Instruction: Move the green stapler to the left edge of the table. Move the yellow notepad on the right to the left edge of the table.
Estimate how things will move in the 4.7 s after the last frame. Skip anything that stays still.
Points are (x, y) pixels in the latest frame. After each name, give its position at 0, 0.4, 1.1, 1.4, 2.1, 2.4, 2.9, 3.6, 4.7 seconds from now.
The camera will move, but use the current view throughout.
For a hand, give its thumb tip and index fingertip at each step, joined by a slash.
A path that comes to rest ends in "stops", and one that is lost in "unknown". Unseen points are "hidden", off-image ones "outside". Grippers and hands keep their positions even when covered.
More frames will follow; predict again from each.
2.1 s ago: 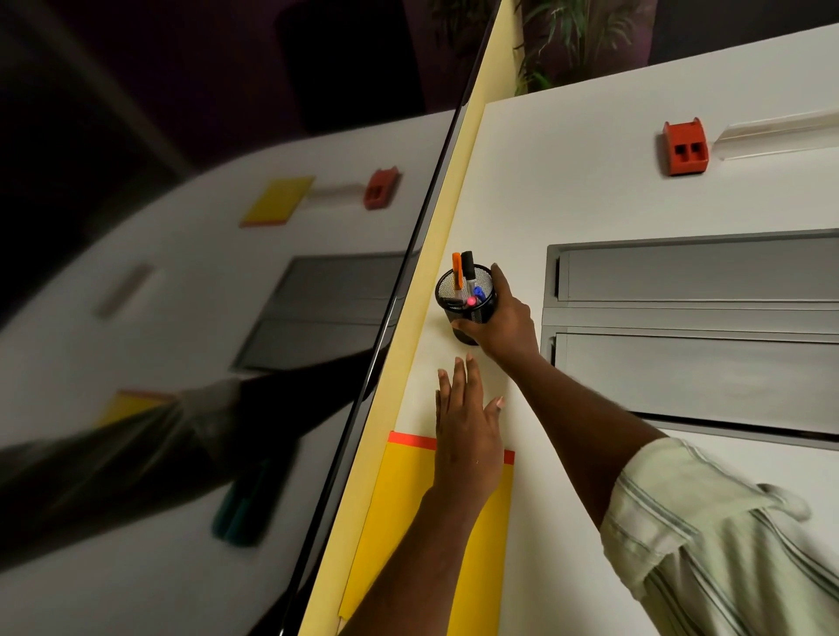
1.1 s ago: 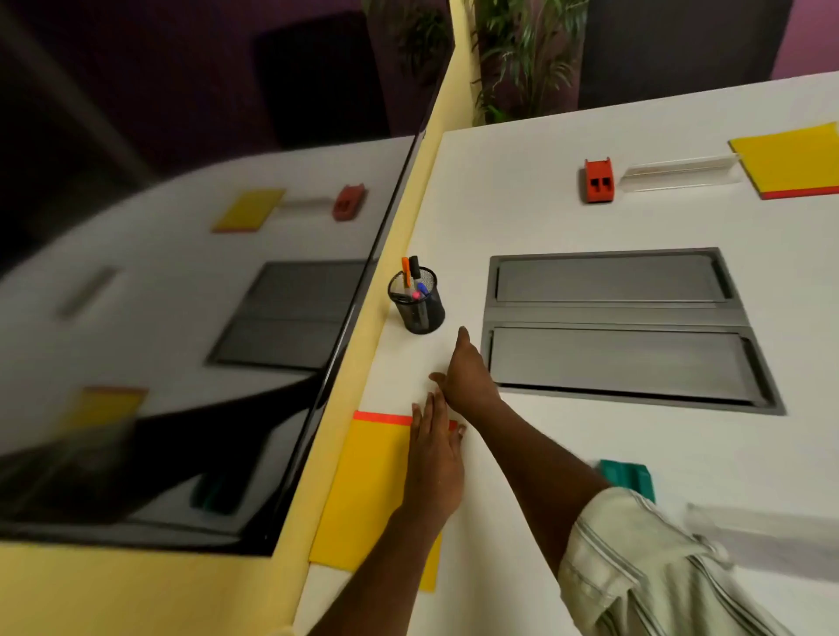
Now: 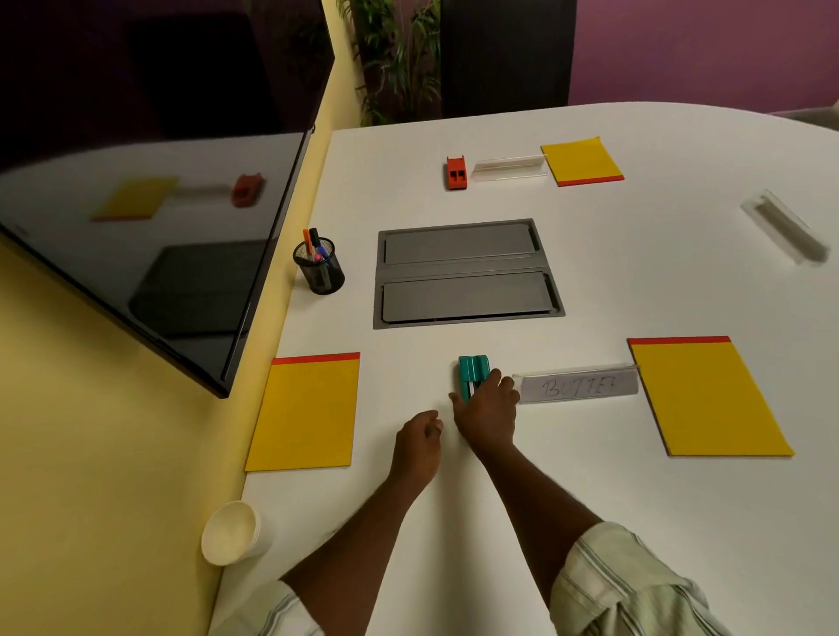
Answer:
green stapler: (473, 379) (475, 380) (371, 319) (333, 314) (311, 330) stops
left hand: (437, 422)/(434, 413) (416, 411)/(424, 433) (326, 345)/(312, 337) (298, 337)/(287, 331) (290, 355)/(283, 350) (291, 357)/(284, 352) (315, 362)/(310, 357) (385, 442)/(391, 440) (572, 468)/(574, 486)
right hand: (452, 394)/(491, 376) (460, 412)/(488, 391) (374, 344)/(375, 312) (337, 331)/(335, 304) (313, 337)/(310, 316) (314, 338)/(310, 312) (334, 348)/(340, 315) (425, 457)/(444, 430) (641, 519)/(669, 503)

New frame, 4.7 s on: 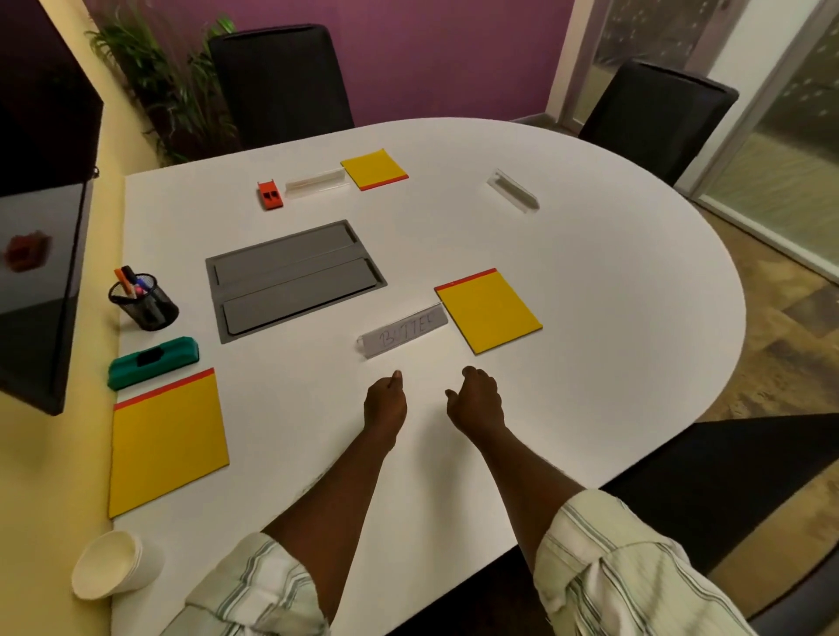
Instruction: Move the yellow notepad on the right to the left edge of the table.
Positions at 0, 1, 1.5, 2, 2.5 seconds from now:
yellow notepad with red binding: (488, 309) (488, 309) (481, 333) (481, 338) (496, 325)
left hand: (394, 371)/(404, 386) (454, 320)/(448, 318) (472, 324)/(462, 335) (463, 332)/(460, 330) (467, 319)/(470, 310)
right hand: (451, 390)/(467, 374) (515, 317)/(537, 308) (522, 306)/(539, 305) (526, 305)/(537, 313) (543, 297)/(547, 313)

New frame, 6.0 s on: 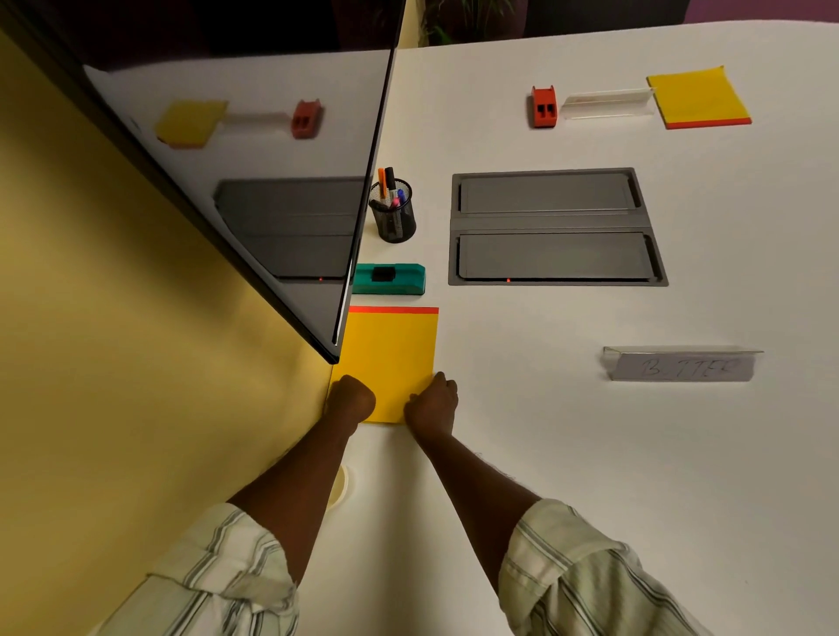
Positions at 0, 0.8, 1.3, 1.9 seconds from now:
left hand: (356, 399)/(361, 403) (387, 399)/(375, 389) (467, 474)/(453, 442) outside/(500, 598)
right hand: (416, 402)/(430, 385) (438, 423)/(446, 401) (482, 486)/(489, 473) outside

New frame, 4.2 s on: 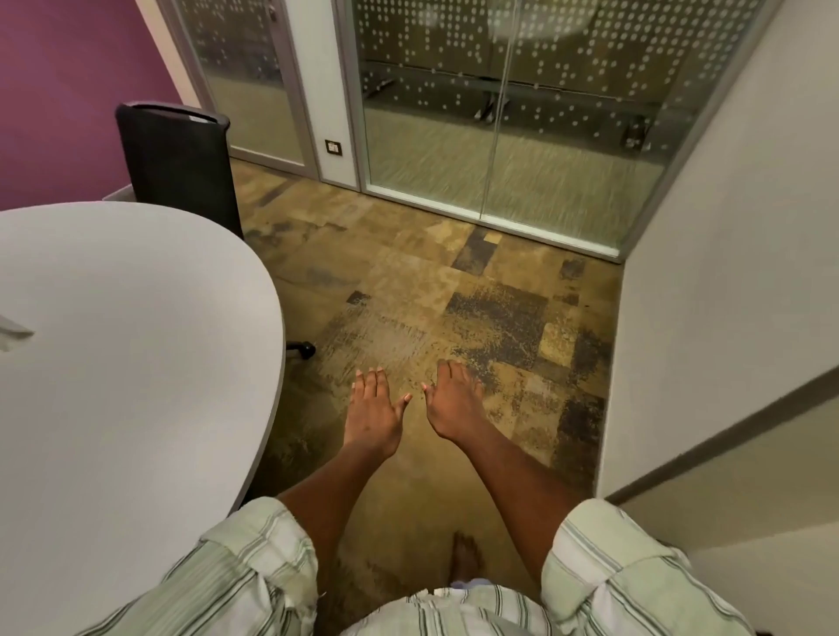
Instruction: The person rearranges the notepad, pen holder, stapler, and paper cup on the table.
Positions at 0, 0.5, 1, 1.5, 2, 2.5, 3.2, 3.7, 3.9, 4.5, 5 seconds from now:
left hand: (406, 387)/(376, 363) (408, 275)/(382, 265) (374, 191)/(356, 184) (335, 142)/(315, 143) (283, 109)/(264, 117) (222, 90)/(205, 98) (126, 93)/(108, 102) (43, 104)/(23, 114) (11, 116)/outside outside outside
right hand: (426, 378)/(441, 357) (426, 265)/(436, 251) (388, 186)/(399, 178) (353, 136)/(361, 131) (292, 103)/(294, 99) (235, 93)/(237, 89) (133, 92)/(126, 91) (50, 105)/(42, 105) (13, 115)/(2, 114) outside outside

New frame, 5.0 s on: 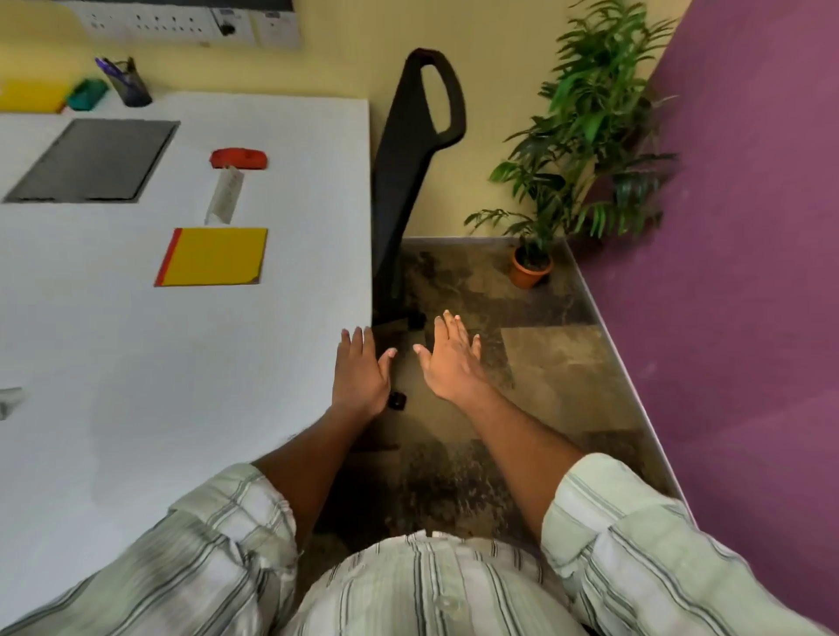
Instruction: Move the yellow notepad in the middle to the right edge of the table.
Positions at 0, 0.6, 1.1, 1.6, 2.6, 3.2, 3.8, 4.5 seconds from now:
yellow notepad with red binding: (212, 256) (212, 256) (212, 256) (212, 256) (211, 258) (235, 276) (287, 302) (441, 323)
left hand: (384, 348)/(360, 326) (288, 268)/(264, 270) (220, 262)/(235, 285) (212, 274)/(223, 295) (209, 281)/(227, 293) (249, 312)/(235, 315) (294, 324)/(284, 340) (440, 355)/(422, 363)
right hand: (416, 342)/(437, 313) (311, 256)/(317, 236) (260, 222)/(261, 206) (234, 229)/(236, 211) (238, 244)/(252, 232) (263, 254)/(267, 246) (321, 277)/(319, 267) (472, 302)/(478, 289)

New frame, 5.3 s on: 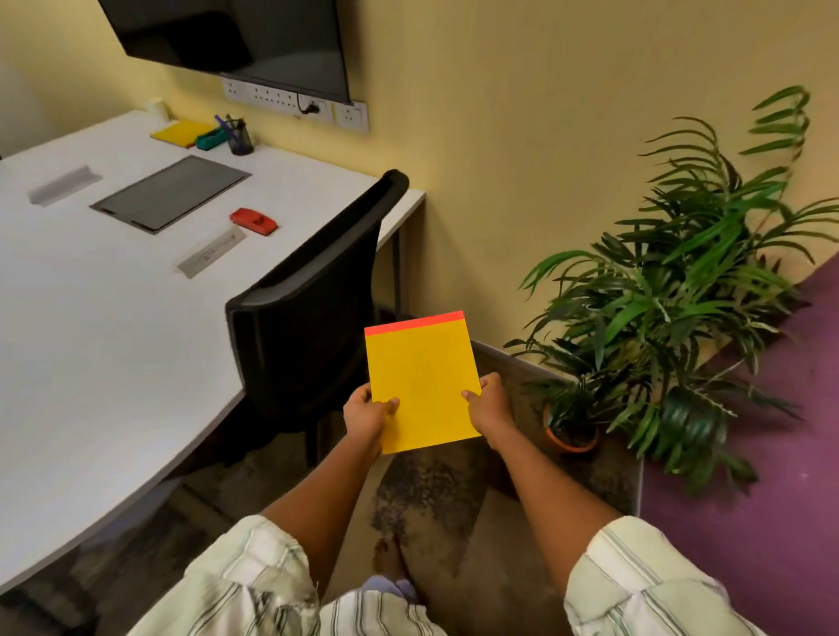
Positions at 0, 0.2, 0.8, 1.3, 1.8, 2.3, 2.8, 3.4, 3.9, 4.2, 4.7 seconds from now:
yellow notepad with red binding: (423, 382) (442, 336) (462, 263) (460, 216) (418, 187) (366, 178) (335, 176) (300, 163) (304, 169) stops
left hand: (392, 405)/(378, 391) (411, 348)/(396, 336) (438, 271)/(425, 267) (445, 224)/(428, 226) (408, 196)/(394, 200) (361, 183)/(346, 191) (333, 180)/(317, 191) (298, 174)/(279, 177) (302, 178)/(283, 180) (305, 178)/(288, 180) (307, 183)/(293, 184)
right hand: (467, 395)/(476, 390) (480, 349)/(487, 346) (496, 273)/(504, 271) (493, 219)/(493, 215) (445, 182)/(444, 180) (388, 166)/(386, 169) (364, 169)/(362, 174) (334, 166)/(326, 158) (335, 172)/(332, 166) (339, 175)/(337, 169) (339, 176)/(339, 173)

